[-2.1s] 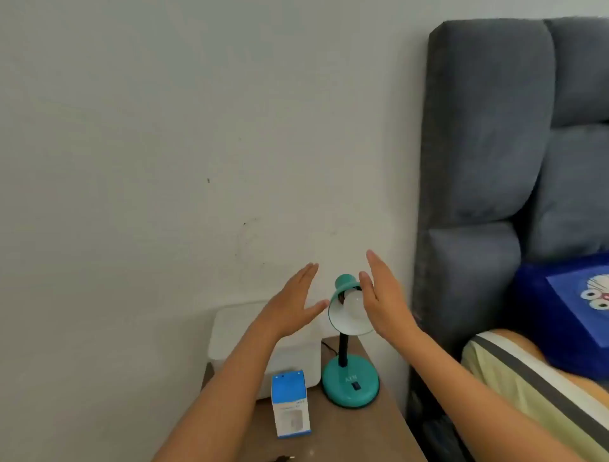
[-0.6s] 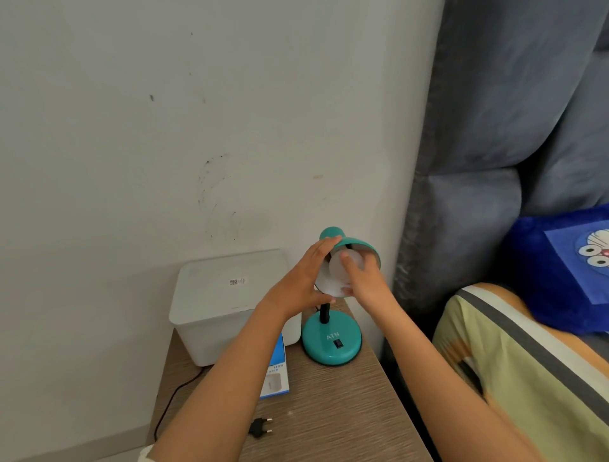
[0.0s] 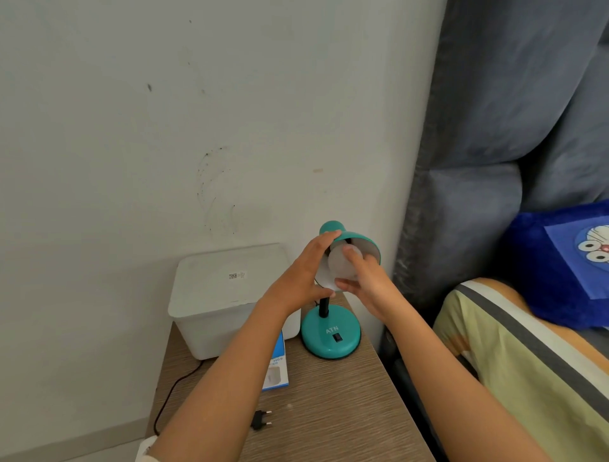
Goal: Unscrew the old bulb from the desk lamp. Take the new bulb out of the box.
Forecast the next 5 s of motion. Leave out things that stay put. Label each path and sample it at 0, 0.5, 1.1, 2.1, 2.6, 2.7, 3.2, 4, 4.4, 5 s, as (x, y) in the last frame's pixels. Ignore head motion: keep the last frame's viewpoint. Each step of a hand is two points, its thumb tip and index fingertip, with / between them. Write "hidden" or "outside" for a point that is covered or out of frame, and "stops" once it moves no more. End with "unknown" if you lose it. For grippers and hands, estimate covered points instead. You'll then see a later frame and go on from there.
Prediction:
white light bulb: (344, 260) (344, 258) (346, 257) (347, 257) (346, 260) (351, 259) (337, 372) (294, 364) (289, 374) (289, 374)
blue and white bulb box: (277, 363) (277, 363) (277, 363) (277, 363) (277, 363) (277, 363) (277, 363) (260, 355) (261, 362) (257, 374)
left hand: (337, 293)/(338, 233) (337, 293)/(337, 233) (336, 294)/(338, 233) (335, 292)/(336, 232) (336, 290)/(337, 230) (336, 291)/(336, 229) (289, 341)/(260, 312) (285, 370)/(252, 331) (281, 377)/(255, 333) (284, 386)/(249, 329)
right hand: (336, 250)/(346, 241) (332, 253)/(345, 234) (334, 255)/(349, 234) (332, 248)/(350, 240) (330, 263)/(349, 239) (335, 262)/(353, 242) (320, 374)/(336, 351) (291, 346)/(299, 326) (269, 360)/(259, 334) (266, 317)/(265, 317)

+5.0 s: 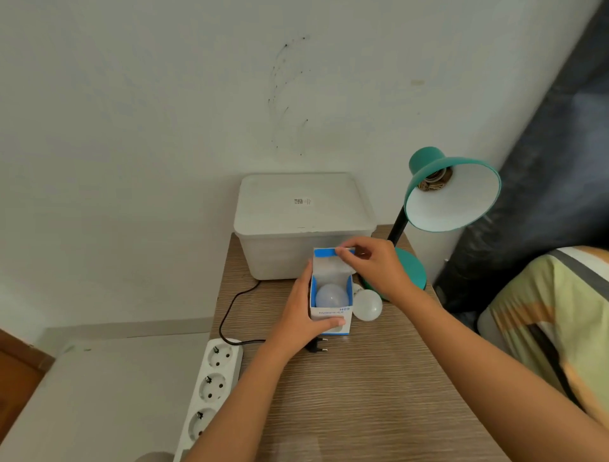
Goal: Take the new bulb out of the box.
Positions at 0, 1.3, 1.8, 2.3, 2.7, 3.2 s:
white light bulb: (331, 297) (333, 292) (355, 299) (383, 279) (373, 268) (369, 283)
blue and white bulb box: (331, 305) (329, 312) (330, 313) (327, 315) (332, 318) (336, 315)
left hand: (347, 320)/(314, 258) (348, 321)/(309, 259) (347, 327)/(311, 264) (340, 330)/(306, 265) (344, 329)/(309, 271) (344, 328)/(323, 275)
right hand: (337, 248)/(334, 248) (317, 295)/(311, 278) (340, 305)/(348, 288) (366, 276)/(372, 267) (352, 266)/(359, 257) (349, 287)/(367, 266)

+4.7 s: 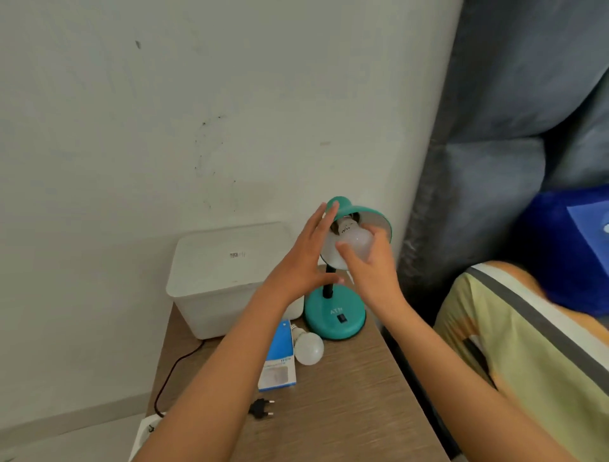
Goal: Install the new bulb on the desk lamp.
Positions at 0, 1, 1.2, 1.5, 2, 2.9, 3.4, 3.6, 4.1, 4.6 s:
left hand: (345, 279)/(339, 206) (342, 270)/(337, 208) (340, 270)/(336, 209) (340, 269)/(336, 209) (340, 270)/(336, 209) (338, 269)/(334, 208) (341, 268)/(337, 207) (342, 268)/(337, 208) (336, 275)/(326, 210) (230, 303)/(201, 272)
right hand: (340, 240)/(359, 220) (338, 230)/(358, 220) (347, 226)/(363, 220) (345, 225)/(356, 225) (346, 223)/(362, 222) (340, 225)/(358, 219) (337, 234)/(363, 212) (340, 231)/(362, 216) (356, 249)/(365, 238) (291, 321)/(313, 284)

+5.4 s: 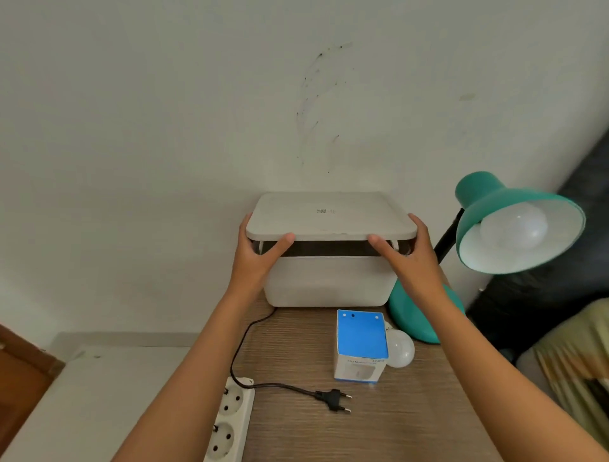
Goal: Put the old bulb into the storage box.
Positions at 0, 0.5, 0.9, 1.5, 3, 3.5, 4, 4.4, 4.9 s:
white light bulb: (398, 347) (398, 347) (398, 347) (398, 347) (401, 344) (418, 316) (348, 225) (344, 220) (339, 217)
white storage box lid: (328, 214) (316, 200) (331, 308) outside (377, 450) stops
left hand: (296, 235)/(265, 210) (273, 227)/(238, 193) (262, 430)/(213, 319) outside (306, 254)/(252, 233) (310, 251)/(252, 228) stops
right hand: (372, 236)/(406, 209) (362, 231)/(407, 197) (414, 417)/(478, 340) outside (398, 344)/(411, 319) (402, 328)/(419, 296) (341, 237)/(345, 214) (343, 228)/(345, 207) (341, 225)/(345, 203)

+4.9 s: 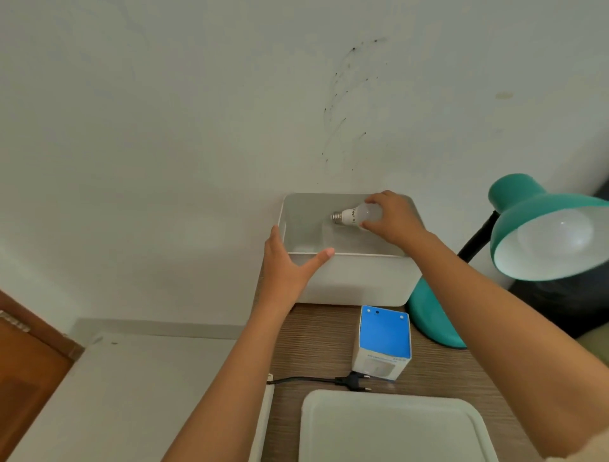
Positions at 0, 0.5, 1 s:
left hand: (330, 249)/(276, 222) (343, 380)/(311, 336) outside/(298, 439)
right hand: (364, 224)/(368, 202) (466, 384)/(473, 345) outside

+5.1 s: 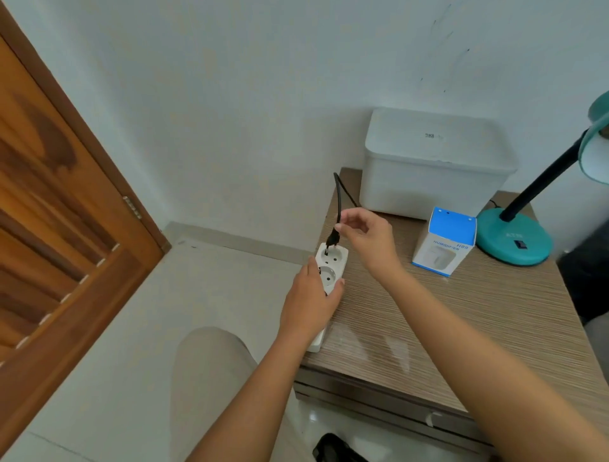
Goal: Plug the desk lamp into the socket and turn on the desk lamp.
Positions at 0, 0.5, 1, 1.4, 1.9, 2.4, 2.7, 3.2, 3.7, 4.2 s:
black power plug: (333, 238) (332, 251) (330, 257) stops
left hand: (341, 274)/(319, 255) (340, 275)/(318, 255) (341, 276)/(321, 257) (402, 249)/(385, 227) (526, 258)/(500, 237) (512, 251)/(482, 226) stops
right hand: (337, 226)/(338, 219) (337, 239)/(334, 238) (333, 248)/(328, 243) (436, 287)/(429, 281) (551, 260)/(549, 250) (520, 235)/(544, 220) (521, 236)/(543, 221) (521, 236)/(542, 221) (522, 235)/(539, 223) (528, 242)/(550, 228)

